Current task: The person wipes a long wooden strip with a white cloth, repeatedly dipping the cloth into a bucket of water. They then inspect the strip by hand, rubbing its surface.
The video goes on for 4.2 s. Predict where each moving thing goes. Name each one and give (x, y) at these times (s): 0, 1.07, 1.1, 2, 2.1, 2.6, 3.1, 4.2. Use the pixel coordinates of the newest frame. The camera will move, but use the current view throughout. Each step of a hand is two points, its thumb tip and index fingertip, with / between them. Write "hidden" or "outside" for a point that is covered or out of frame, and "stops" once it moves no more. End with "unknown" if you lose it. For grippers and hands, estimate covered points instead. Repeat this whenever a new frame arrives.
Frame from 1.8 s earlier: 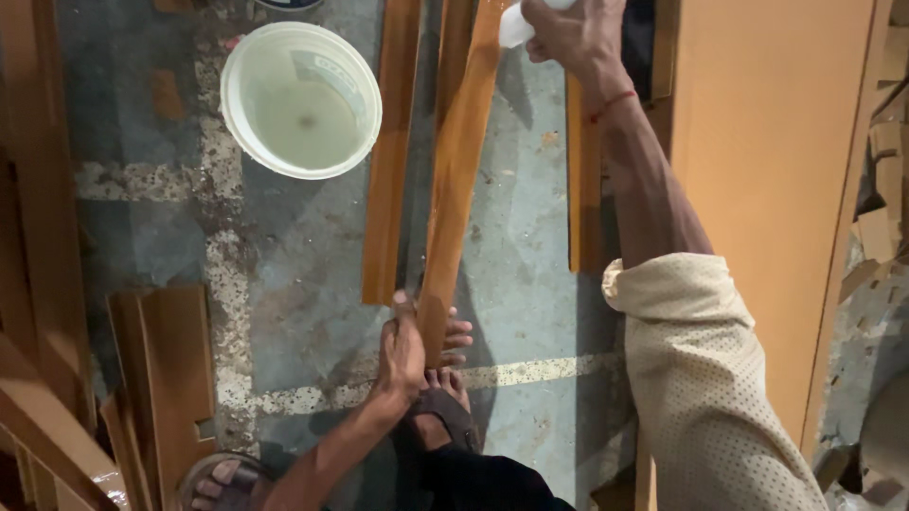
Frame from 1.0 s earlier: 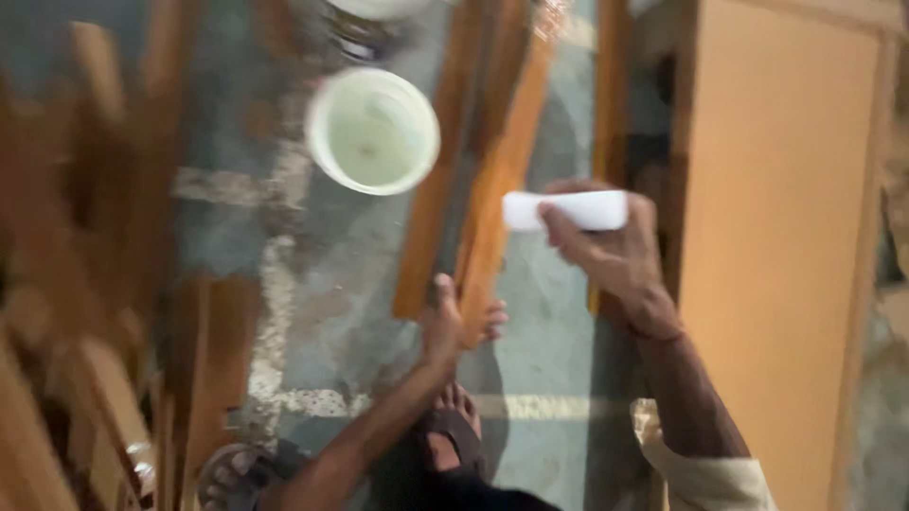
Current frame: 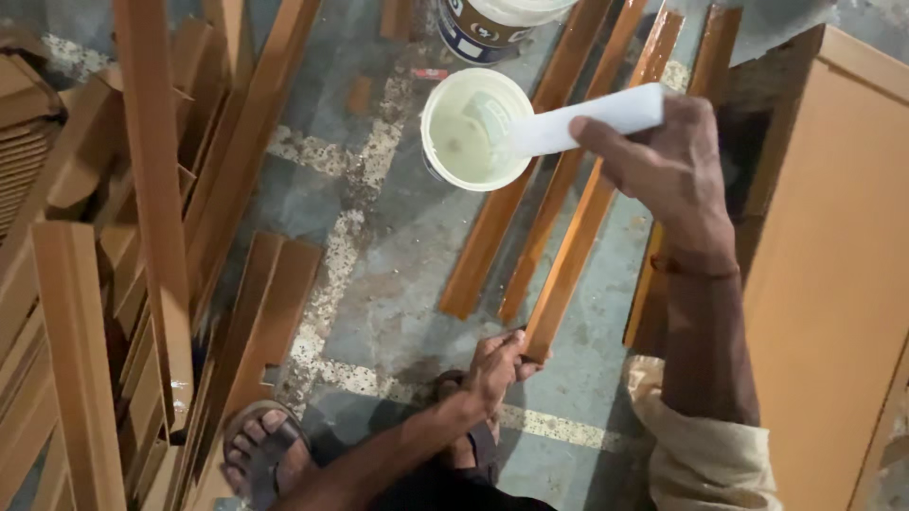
long brown wooden strip: (599, 185) (585, 201) (585, 203) (587, 200) (585, 203) (583, 209) (590, 216) (579, 215)
white foam wiping cloth: (585, 121) (610, 262) (608, 265) (614, 233) (608, 244) (569, 363) (600, 272) (586, 371)
right hand: (587, 130)/(592, 117) (605, 264)/(608, 263) (603, 266)/(607, 263) (605, 235)/(613, 241) (600, 249)/(604, 250) (568, 366)/(566, 356) (593, 274)/(606, 269) (581, 375)/(581, 364)

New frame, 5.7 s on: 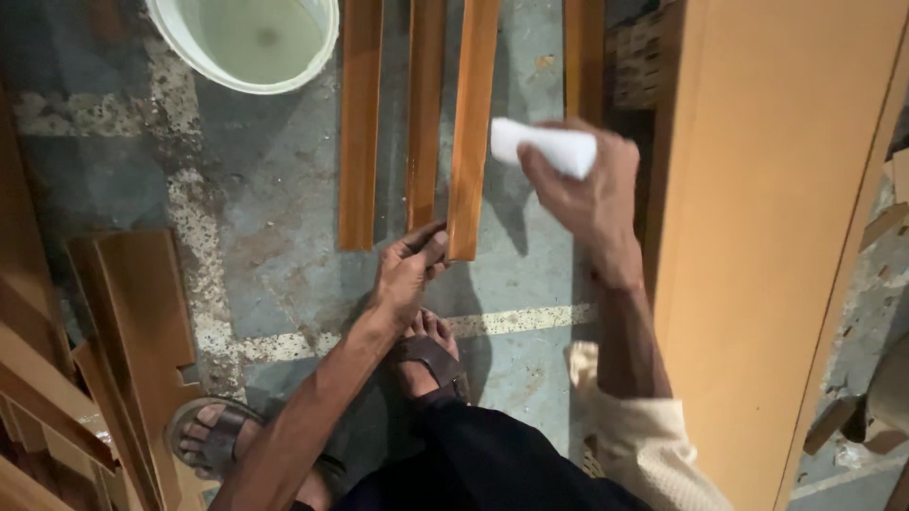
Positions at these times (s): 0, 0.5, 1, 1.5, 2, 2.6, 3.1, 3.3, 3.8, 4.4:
long brown wooden strip: (476, 68) (472, 65) (477, 56) (479, 57) (473, 54) (464, 60) (463, 64) (460, 62) (462, 43) (453, 45)
white foam wiping cloth: (544, 146) (536, 234) (498, 96) (495, 130) (470, 175) outside (474, 214) (486, 193) (483, 146) (482, 150)
left hand: (443, 235)/(451, 224) (434, 245)/(443, 222) (432, 257)/(447, 237) (433, 262)/(444, 242) (428, 260)/(440, 239) (420, 256)/(434, 236) (418, 254)/(436, 234) (411, 242)/(436, 228) (423, 252)/(434, 218) (415, 236)/(430, 209)
right hand: (526, 155)/(535, 131) (521, 243)/(517, 226) (485, 100)/(502, 90) (486, 129)/(497, 120) (467, 184)/(471, 165) outside (467, 221)/(465, 206) (482, 201)/(477, 187) (472, 148)/(470, 141) (473, 153)/(470, 139)

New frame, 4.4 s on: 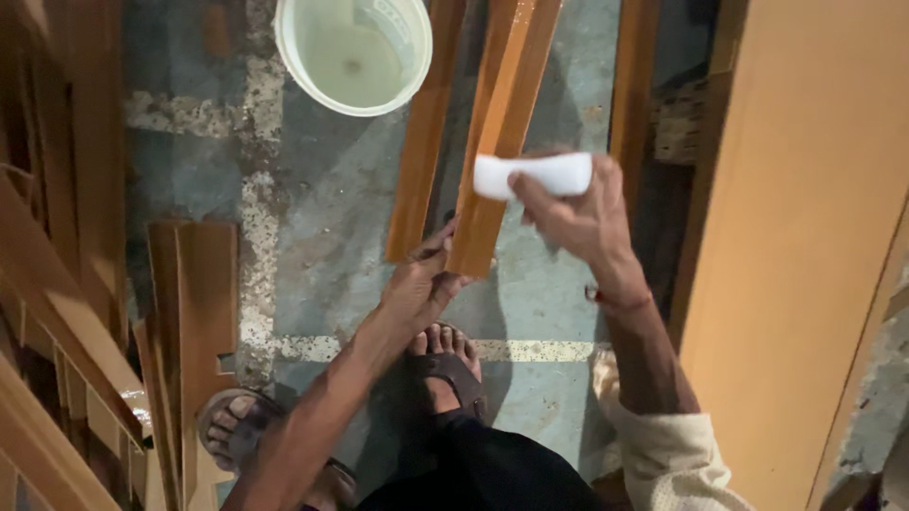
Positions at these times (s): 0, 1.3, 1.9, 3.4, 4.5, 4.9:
long brown wooden strip: (511, 74) (508, 72) (510, 70) (519, 73) (518, 63) (521, 53)
white foam wiping cloth: (533, 175) (497, 268) (490, 285) (509, 269) (496, 277) (512, 191)
left hand: (453, 247)/(469, 223) (432, 231)/(454, 214) (438, 226)/(459, 208) (446, 225)/(461, 227) stops
right hand: (525, 177)/(521, 163) (485, 275)/(484, 244) (488, 287)/(480, 258) (492, 263)/(493, 250) (487, 276)/(483, 256) (492, 198)/(490, 195)

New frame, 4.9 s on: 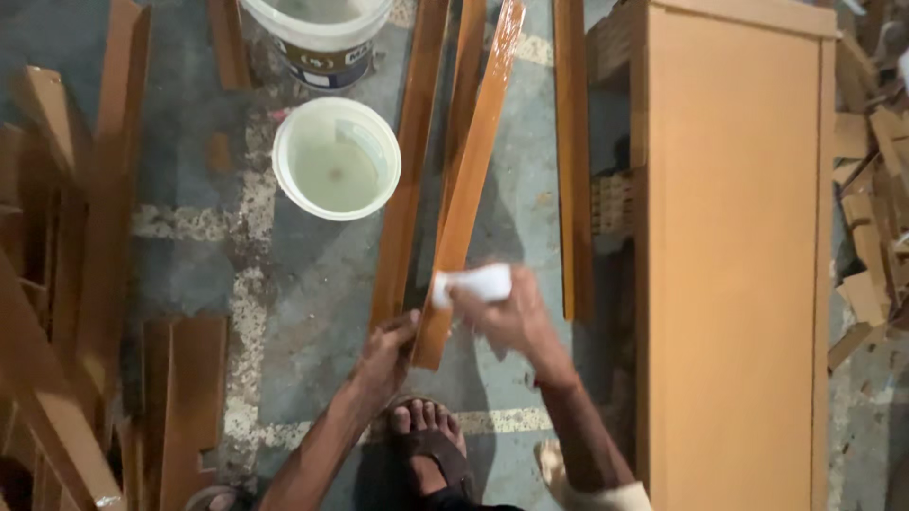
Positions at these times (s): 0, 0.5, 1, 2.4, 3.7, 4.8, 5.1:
long brown wooden strip: (473, 170) (474, 172) (470, 173) (499, 184) (553, 197) (570, 187) (565, 191)
white foam wiping cloth: (473, 285) (472, 320) (555, 49) (317, 278) (316, 196) stops
left hand: (415, 313)/(435, 318) (419, 313)/(438, 314) (424, 312)/(450, 324) (457, 379)/(469, 368) (550, 303)/(583, 295) (567, 313)/(579, 313) (567, 311)/(582, 310)
right hand: (458, 292)/(456, 289) (467, 318)/(462, 299) (536, 51)/(543, 43) (319, 315)/(315, 305) outside/(487, 509) (565, 343)/(572, 333) (566, 339)/(572, 330)

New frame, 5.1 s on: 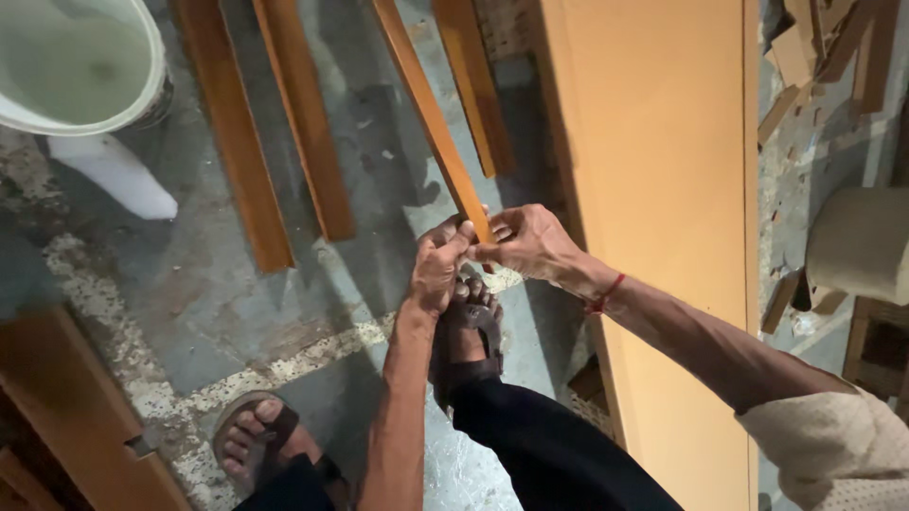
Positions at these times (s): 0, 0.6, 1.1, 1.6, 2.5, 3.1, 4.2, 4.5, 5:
long brown wooden strip: (413, 82) (408, 58) outside hidden hidden hidden hidden hidden hidden
left hand: (468, 223)/(488, 214) (474, 190)/(485, 186) (483, 94)/(494, 54) unknown
right hand: (474, 253)/(486, 239) (482, 227)/(499, 224) (492, 185)/(507, 187) (587, 211)/outside unknown

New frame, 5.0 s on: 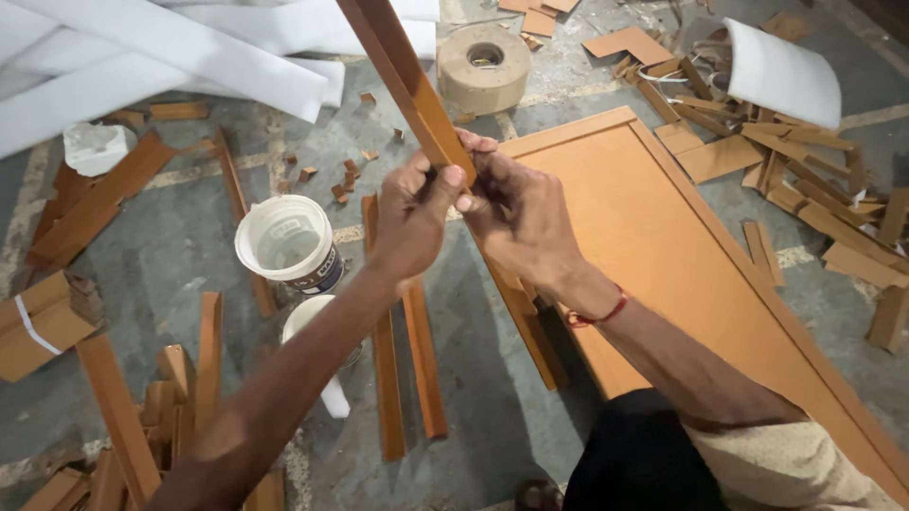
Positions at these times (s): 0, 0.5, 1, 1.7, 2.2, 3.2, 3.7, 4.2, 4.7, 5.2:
long brown wooden strip: (438, 135) (437, 123) (439, 147) (425, 154) (407, 148) (410, 146) (427, 160) (434, 142) (425, 164) (438, 182)
left hand: (460, 164)/(477, 141) (453, 127)/(475, 124) (429, 134)/(465, 106) (417, 128)/(443, 119) (414, 139)/(434, 131) (419, 153)/(427, 125) (442, 171)/(445, 129) (449, 137)/(462, 130) (426, 132)/(436, 112) (448, 173)/(450, 149)
right hand: (469, 198)/(464, 171) (462, 168)/(466, 149) (466, 189)/(466, 175) (459, 216)/(461, 207) (448, 226)/(476, 231) (430, 229)/(439, 174) (442, 213)/(441, 204) (456, 194)/(454, 187) (447, 244)/(446, 218) (453, 224)/(434, 187)

